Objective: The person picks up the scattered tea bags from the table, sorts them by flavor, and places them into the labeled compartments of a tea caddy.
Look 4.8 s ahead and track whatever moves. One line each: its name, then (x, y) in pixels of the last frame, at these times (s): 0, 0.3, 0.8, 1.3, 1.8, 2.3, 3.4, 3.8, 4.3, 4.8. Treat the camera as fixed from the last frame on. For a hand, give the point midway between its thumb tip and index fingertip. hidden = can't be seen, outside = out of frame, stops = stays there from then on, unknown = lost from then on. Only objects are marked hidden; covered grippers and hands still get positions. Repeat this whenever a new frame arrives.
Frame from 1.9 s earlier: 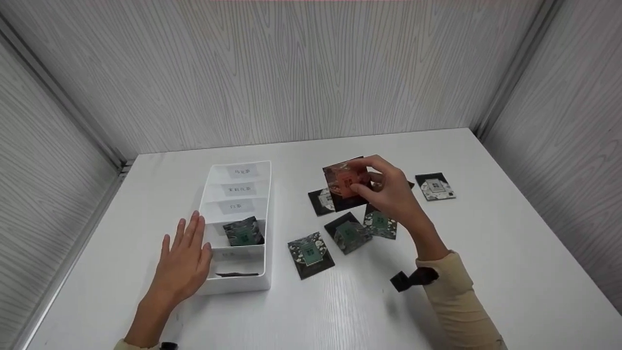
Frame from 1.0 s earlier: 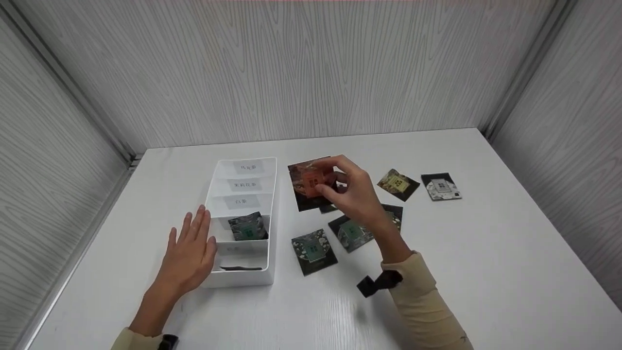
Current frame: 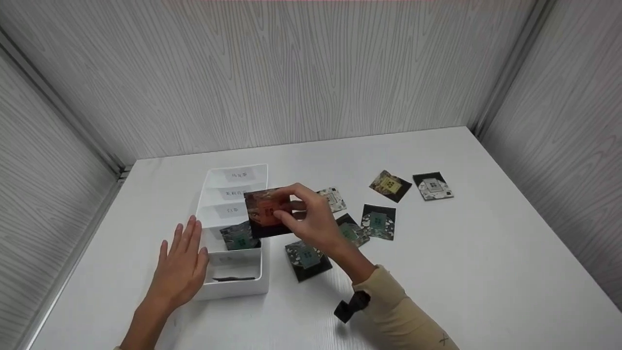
red tea bag: (268, 212) (256, 223) (240, 237) (235, 242) (241, 265) stops
right hand: (269, 200) (258, 211) (244, 226) (239, 233) (240, 240) (242, 238) (287, 224) (293, 233) (300, 247) (301, 249)

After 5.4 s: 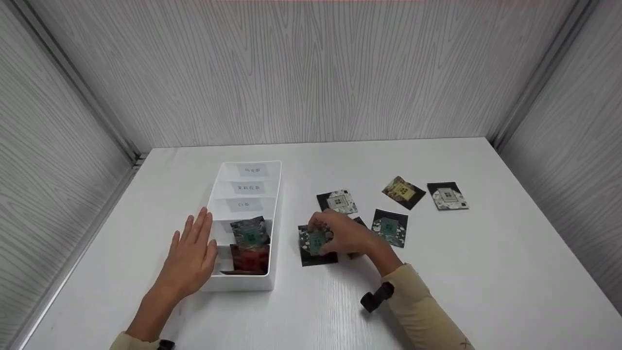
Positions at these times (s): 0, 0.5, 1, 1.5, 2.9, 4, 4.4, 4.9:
green floral tea bag: (318, 244) (327, 231) (330, 217) (325, 201) (268, 172) (261, 194) stops
right hand: (309, 237) (318, 225) (323, 209) (321, 194) (268, 166) (254, 178) (261, 181) (282, 183)

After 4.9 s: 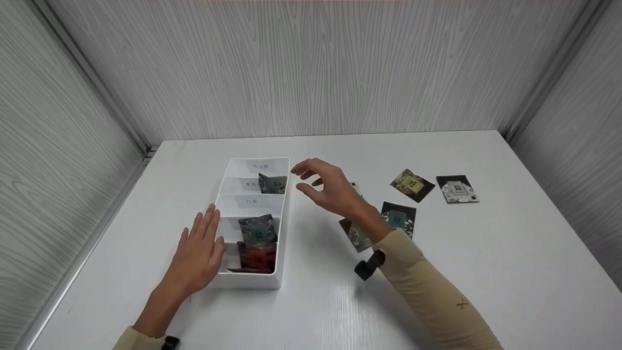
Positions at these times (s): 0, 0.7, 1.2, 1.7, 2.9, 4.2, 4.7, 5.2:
white and black tea bag: (457, 189) (457, 189) (457, 189) (457, 189) (457, 189) (462, 188) (463, 180) (458, 166)
right hand: (291, 174) (323, 176) (359, 169) (405, 153) (466, 160) (461, 180) (467, 171) (463, 157)

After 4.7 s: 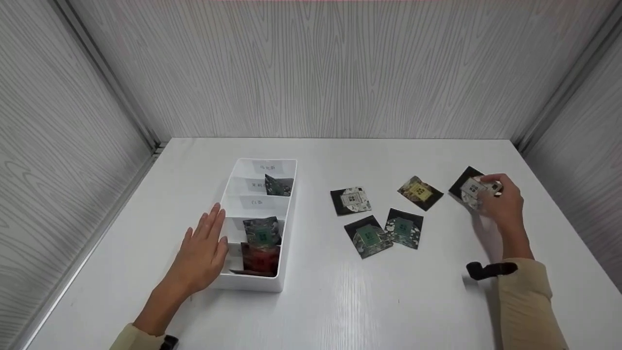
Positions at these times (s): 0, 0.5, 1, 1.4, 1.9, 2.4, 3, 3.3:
white and black tea bag: (473, 191) (469, 176) (464, 168) (459, 163) (450, 158) (435, 161) (409, 163) (379, 162)
right hand: (477, 182) (474, 167) (469, 159) (463, 154) (454, 152) (437, 155) (410, 156) (381, 154)

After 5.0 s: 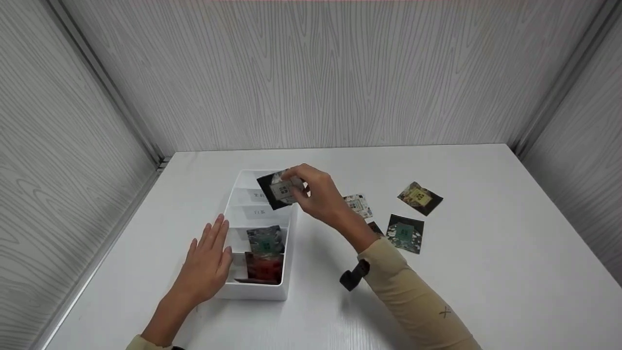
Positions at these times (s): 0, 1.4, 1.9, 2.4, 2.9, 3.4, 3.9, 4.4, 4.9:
white and black tea bag: (281, 189) (262, 216) stops
green and black tea bag: (375, 230) (375, 230) (375, 230) (375, 230) (375, 230) (375, 230) (376, 243) (378, 245) (386, 228)
right hand: (283, 178) (274, 196) (298, 197) (324, 205) (344, 215) (356, 226) (362, 233) (362, 228) (359, 207)

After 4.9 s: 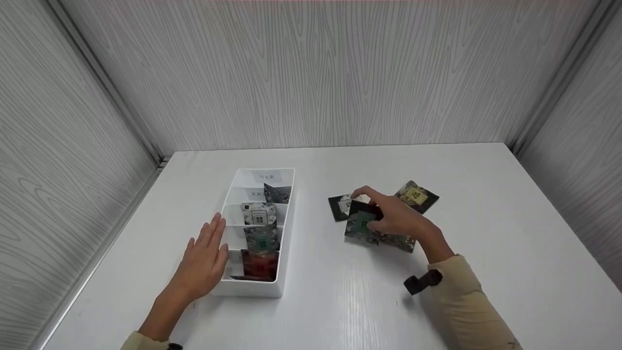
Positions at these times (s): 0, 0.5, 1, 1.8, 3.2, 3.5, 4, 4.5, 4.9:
green and black tea bag: (363, 223) (367, 209) (369, 210) (372, 206) (353, 196) (353, 190) (339, 189) (315, 193) (286, 197)
right hand: (355, 205) (360, 206) (364, 206) (364, 206) (356, 192) (354, 189) (342, 190) (324, 189) (300, 194)

